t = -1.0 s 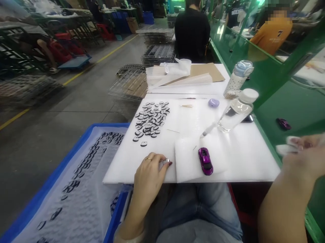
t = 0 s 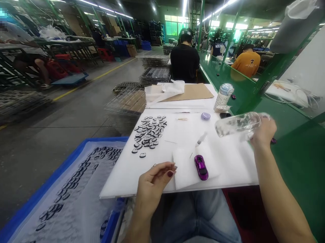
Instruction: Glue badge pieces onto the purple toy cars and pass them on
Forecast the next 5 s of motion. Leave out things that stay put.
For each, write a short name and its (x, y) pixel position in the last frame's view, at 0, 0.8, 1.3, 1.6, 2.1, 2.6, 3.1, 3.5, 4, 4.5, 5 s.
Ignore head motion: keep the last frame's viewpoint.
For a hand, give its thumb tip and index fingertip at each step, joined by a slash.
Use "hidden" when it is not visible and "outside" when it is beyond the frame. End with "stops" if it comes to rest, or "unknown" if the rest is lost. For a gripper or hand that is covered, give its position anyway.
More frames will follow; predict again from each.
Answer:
purple toy car: (201, 167) (201, 167) (201, 167) (201, 167) (201, 165) (201, 162) (201, 164) (207, 159) (287, 193) stops
purple toy car: (273, 141) (273, 141) (273, 141) (273, 141) (273, 141) (273, 141) (273, 141) (273, 141) (294, 164) (219, 156) (209, 159)
white wiping cloth: (256, 128) (193, 167) (209, 171) (220, 169) (215, 171) (207, 171) (237, 148) (238, 152) stops
clear bottle with white cap: (240, 126) (223, 125) stops
clear glue syringe: (202, 139) (202, 139) (202, 139) (202, 139) (202, 139) (202, 139) (202, 139) (202, 139) (202, 139) (202, 139) (208, 146)
small black badge piece: (173, 167) (188, 169) (195, 169) (201, 170) (203, 168) (202, 169) (202, 171) hidden hidden hidden hidden
left hand: (173, 169)/(173, 164) (190, 168)/(193, 165) (192, 170)/(195, 166) (200, 173)/(201, 168) (200, 170)/(202, 163) (198, 175)/(203, 159) (204, 176)/(202, 170) (196, 182)/(195, 171) (192, 179)/(197, 174) (194, 179)/(198, 167) (199, 183)/(203, 172)
right hand: (257, 113)/(251, 106) (199, 172)/(193, 171) (212, 170)/(207, 170) (212, 164)/(210, 167) (209, 167)/(207, 169) (207, 173)/(204, 170) (235, 147)/(238, 145) (206, 166)/(208, 155) (296, 167)/(305, 170) (207, 171)/(201, 165) (202, 147)/(199, 153)

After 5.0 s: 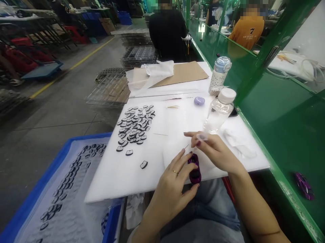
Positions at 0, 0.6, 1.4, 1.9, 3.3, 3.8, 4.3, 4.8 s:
clear glue syringe: (199, 139) (230, 151) (231, 154) (231, 169) (202, 128) stops
short toothpick: (182, 149) (182, 149) (182, 149) (182, 149) (195, 147) (193, 144) (199, 167) hidden
left hand: (193, 178)/(197, 167) (195, 173)/(196, 154) (196, 173)/(195, 155) (195, 173)/(196, 155) (198, 174)/(196, 157) (198, 174)/(196, 157) (196, 173)/(196, 157) (196, 173)/(194, 162)
right hand: (192, 141)/(190, 148) (255, 143)/(228, 163) (254, 148)/(225, 167) (252, 171)/(228, 176) (196, 150)/(192, 149) (198, 150)/(195, 148) (208, 169)/(205, 171) (187, 147)/(187, 152)

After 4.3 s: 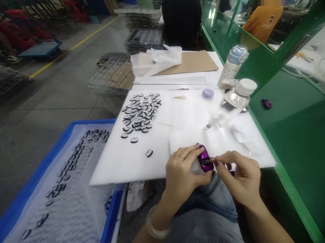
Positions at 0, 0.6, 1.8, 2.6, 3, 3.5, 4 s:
white wiping cloth: (247, 139) (247, 139) (256, 157) (213, 170) (217, 169) (224, 160) (221, 159)
small black badge piece: (149, 153) (149, 153) (162, 156) (205, 168) (207, 167) (207, 159) (205, 156)
short toothpick: (209, 160) hidden (193, 138) stops
left hand: (204, 167)/(205, 150) (203, 166)/(202, 155) (164, 159)/(164, 154) (203, 165)/(207, 161) (204, 165)/(207, 160) (205, 161)/(207, 156) (200, 157)/(204, 150)
right hand: (218, 163)/(216, 165) (196, 140)/(195, 144) (251, 146)/(254, 146) (217, 173)/(211, 172) (221, 172)/(215, 172) (213, 155)/(209, 156) (212, 156)/(210, 156)

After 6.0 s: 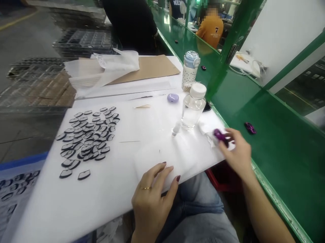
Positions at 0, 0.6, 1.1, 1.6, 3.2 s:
purple toy car: (220, 137) (254, 161) stops
purple toy car: (250, 128) (249, 121) (165, 175) (174, 174) (174, 172)
clear glue syringe: (177, 128) (177, 128) (177, 128) (207, 144) (215, 165)
left hand: (173, 175)/(171, 168) (172, 175)/(173, 167) (169, 181)/(167, 170) (179, 184)/(178, 161) (179, 182)/(176, 161)
right hand: (221, 144)/(224, 133) (245, 126)/(249, 117) (174, 145)/(182, 137) (196, 154)/(186, 154) (226, 164)/(211, 175)

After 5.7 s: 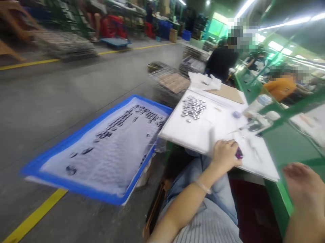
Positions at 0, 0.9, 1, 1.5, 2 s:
white wiping cloth: (254, 148) (274, 166) (276, 179) (307, 200) (313, 207)
left hand: (242, 161)/(239, 149) (233, 157)/(234, 146) stops
right hand: (298, 158)/(295, 162) (290, 162)/(280, 159) (287, 169)/(282, 171) outside/(320, 200) outside/(322, 206)

